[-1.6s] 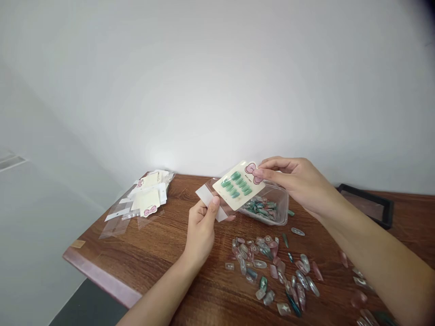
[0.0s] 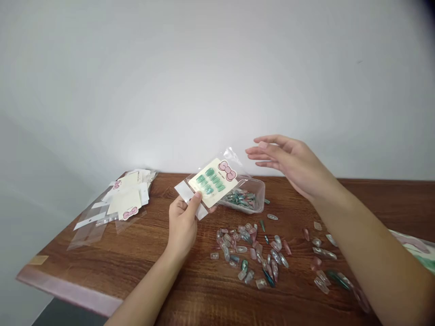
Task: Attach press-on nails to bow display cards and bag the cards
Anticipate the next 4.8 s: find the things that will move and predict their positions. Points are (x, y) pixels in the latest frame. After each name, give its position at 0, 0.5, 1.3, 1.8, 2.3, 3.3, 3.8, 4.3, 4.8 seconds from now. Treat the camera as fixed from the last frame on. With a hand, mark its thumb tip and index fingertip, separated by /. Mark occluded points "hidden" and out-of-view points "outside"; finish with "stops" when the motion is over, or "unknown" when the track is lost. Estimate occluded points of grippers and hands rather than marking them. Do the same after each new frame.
bow display card with green press-on nails: (213, 182) (235, 198) (247, 253) (251, 244) (255, 245) (256, 251) (256, 256) (258, 263) (252, 248)
clear plastic bag with white header: (210, 185) (230, 202) (246, 264) (253, 255) (256, 255) (257, 262) (257, 267) (257, 273) (253, 258)
left hand: (202, 194)/(205, 189) (224, 206)/(226, 200) (236, 219)/(239, 213) (236, 217)/(237, 224) (238, 219)/(240, 222) (238, 220)/(242, 221) (240, 224)/(243, 228) (242, 224)/(243, 234) (236, 219)/(239, 220)
right hand: (257, 145)/(253, 146) (257, 200)/(254, 204) (263, 234)/(255, 234) (265, 223)/(257, 220) (267, 220)/(261, 220) (261, 234)/(256, 219) (260, 237)/(252, 225) (260, 235)/(254, 231) (265, 223)/(259, 206)

